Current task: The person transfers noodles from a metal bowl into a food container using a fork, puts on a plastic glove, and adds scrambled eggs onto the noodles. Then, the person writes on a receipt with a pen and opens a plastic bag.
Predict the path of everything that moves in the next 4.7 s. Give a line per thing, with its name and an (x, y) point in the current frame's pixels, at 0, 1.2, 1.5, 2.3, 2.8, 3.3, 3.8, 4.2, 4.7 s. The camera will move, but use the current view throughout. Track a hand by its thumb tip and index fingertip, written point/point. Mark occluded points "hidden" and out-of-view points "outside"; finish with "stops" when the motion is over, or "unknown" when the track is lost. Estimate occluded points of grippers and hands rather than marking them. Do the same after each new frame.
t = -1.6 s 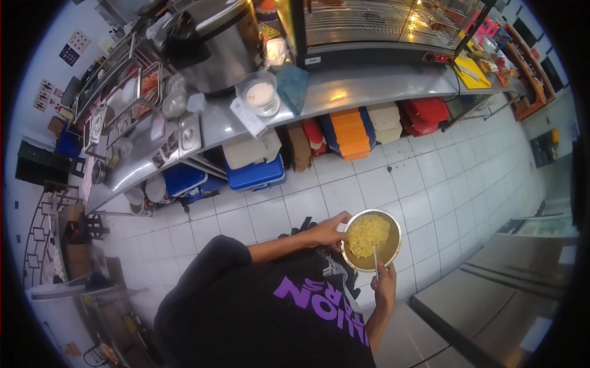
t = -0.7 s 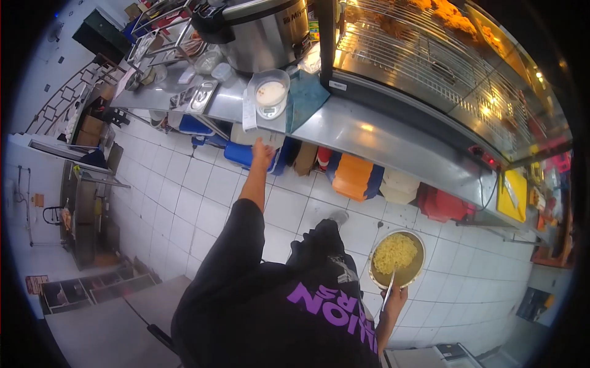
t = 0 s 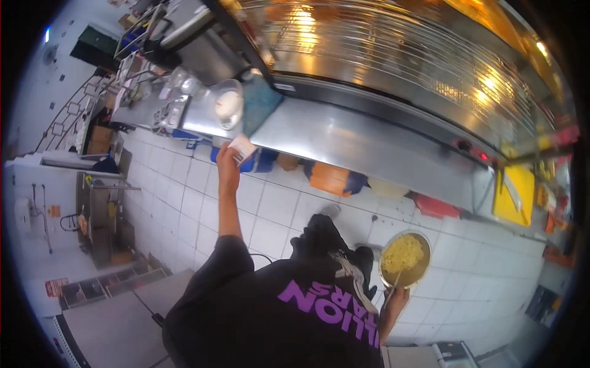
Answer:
metal bowl of noodles: (406, 259) (512, 296) (533, 268) (541, 237) (545, 234) stops
metal fork: (394, 286) (503, 310) (527, 286) (545, 245) (558, 239) (549, 238) (554, 238) (547, 236) (551, 238)
white paper receipt: (242, 149) (544, 250) (529, 210) (530, 204) stops
left hand: (229, 148)/(232, 144) (552, 238)/(552, 240) (540, 197)/(538, 195) (538, 243)/(534, 239) (539, 240)/(537, 233) stops
right hand: (403, 278)/(400, 277) (507, 309)/(506, 306) (531, 283)/(530, 278) (548, 241)/(545, 240) (563, 245)/(562, 242) (554, 243)/(551, 241) (558, 245)/(557, 242) (550, 242)/(548, 239) (553, 243)/(551, 239)

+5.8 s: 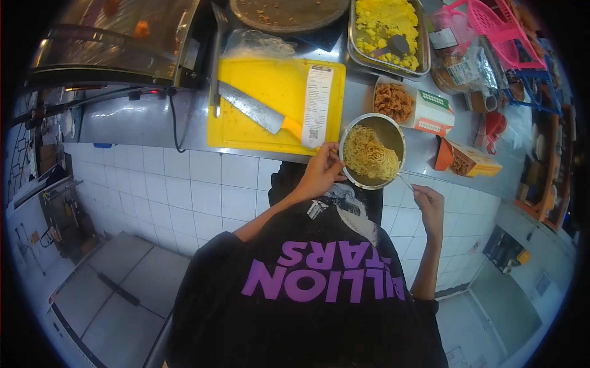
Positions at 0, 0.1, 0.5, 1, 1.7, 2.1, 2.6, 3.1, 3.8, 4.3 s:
metal fork: (403, 180) (407, 179) (395, 174) (420, 182) (395, 172) (396, 166) (395, 163) (391, 165) (379, 167) (407, 168)
right hand: (416, 194)/(411, 187) (420, 193)/(416, 185) (413, 195)/(407, 182) (447, 214)/(444, 197) (414, 182)/(409, 177) (413, 173)/(411, 169) (408, 178)/(405, 171) (398, 177)/(392, 168) (392, 177)/(389, 174) (435, 193)/(429, 181)

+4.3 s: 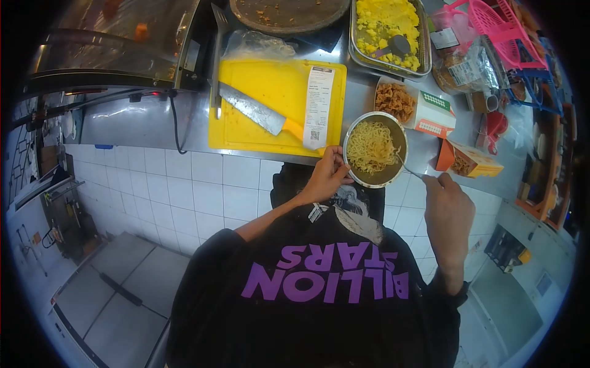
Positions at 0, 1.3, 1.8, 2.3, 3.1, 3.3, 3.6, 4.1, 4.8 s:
metal fork: (408, 170) (408, 196) (412, 212) (397, 165) (400, 168) (388, 163) (397, 168) (385, 175) (384, 162)
left hand: (348, 166)/(345, 153) (357, 169)/(353, 157) (356, 168)/(352, 159) (353, 170)/(344, 143) (352, 169)/(343, 141) (350, 170)/(343, 141) (349, 169)/(343, 141) (349, 169)/(341, 142) (351, 171)/(348, 143)
right hand: (436, 195)/(430, 183) (422, 226)/(418, 214) (433, 240)/(424, 228) (407, 175)/(405, 167) (415, 183)/(412, 175) (400, 171)/(395, 162) (412, 183)/(407, 176) (400, 186)/(394, 177) (395, 172)/(390, 165)

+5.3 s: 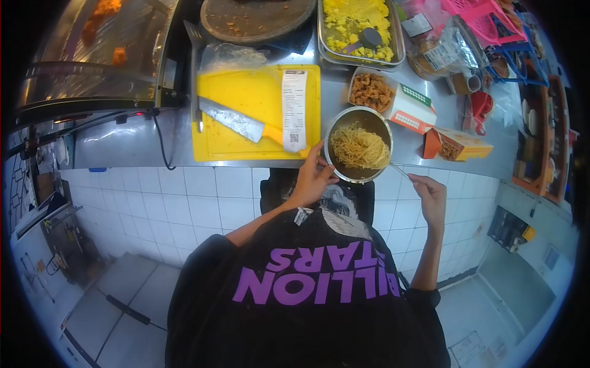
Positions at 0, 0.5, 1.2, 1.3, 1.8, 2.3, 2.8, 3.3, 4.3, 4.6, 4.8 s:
metal fork: (398, 169) (390, 149) (385, 145) (384, 156) (410, 165) (385, 156) (377, 162) (416, 170) (379, 160) (402, 162) (381, 164)
right hand: (416, 184)/(411, 176) (407, 166)/(401, 160) (396, 157)/(391, 149) (393, 161)/(391, 154) (434, 182)/(436, 182) (401, 167)/(402, 166) (391, 171)/(387, 166) (431, 184)/(429, 177) (392, 173)/(387, 170) (418, 180)/(417, 176) (393, 173)/(391, 167)

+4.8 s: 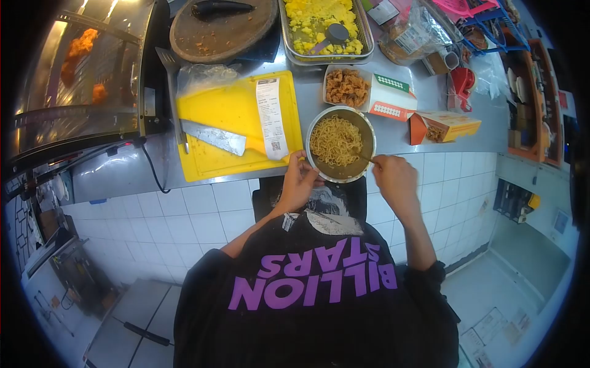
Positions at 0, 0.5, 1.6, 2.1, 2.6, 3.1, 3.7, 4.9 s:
metal fork: (364, 158) (358, 158) (357, 153) (385, 163) (369, 157) (358, 168) (366, 154) (370, 162)
right hand: (377, 166)/(375, 160) (369, 165)/(368, 160) (367, 153)/(367, 149) (415, 187)/(414, 185) (381, 163)/(377, 161) (370, 177)/(368, 173) (379, 163)/(375, 156) (387, 173)/(381, 166)

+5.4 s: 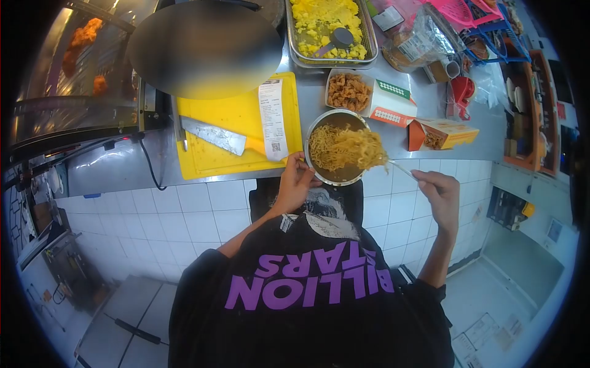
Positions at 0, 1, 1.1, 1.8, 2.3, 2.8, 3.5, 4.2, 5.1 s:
metal fork: (400, 167) (352, 172) (349, 168) (363, 162) (351, 154) (358, 161) (399, 167) (362, 165) (389, 189)
right hand: (419, 182)/(413, 172) (362, 179)/(360, 175) (366, 177)/(362, 171) (379, 171)/(373, 163) (362, 163)/(361, 157) (371, 171)/(368, 164) (414, 181)/(413, 170) (375, 167)/(374, 164) (410, 218)/(407, 207)

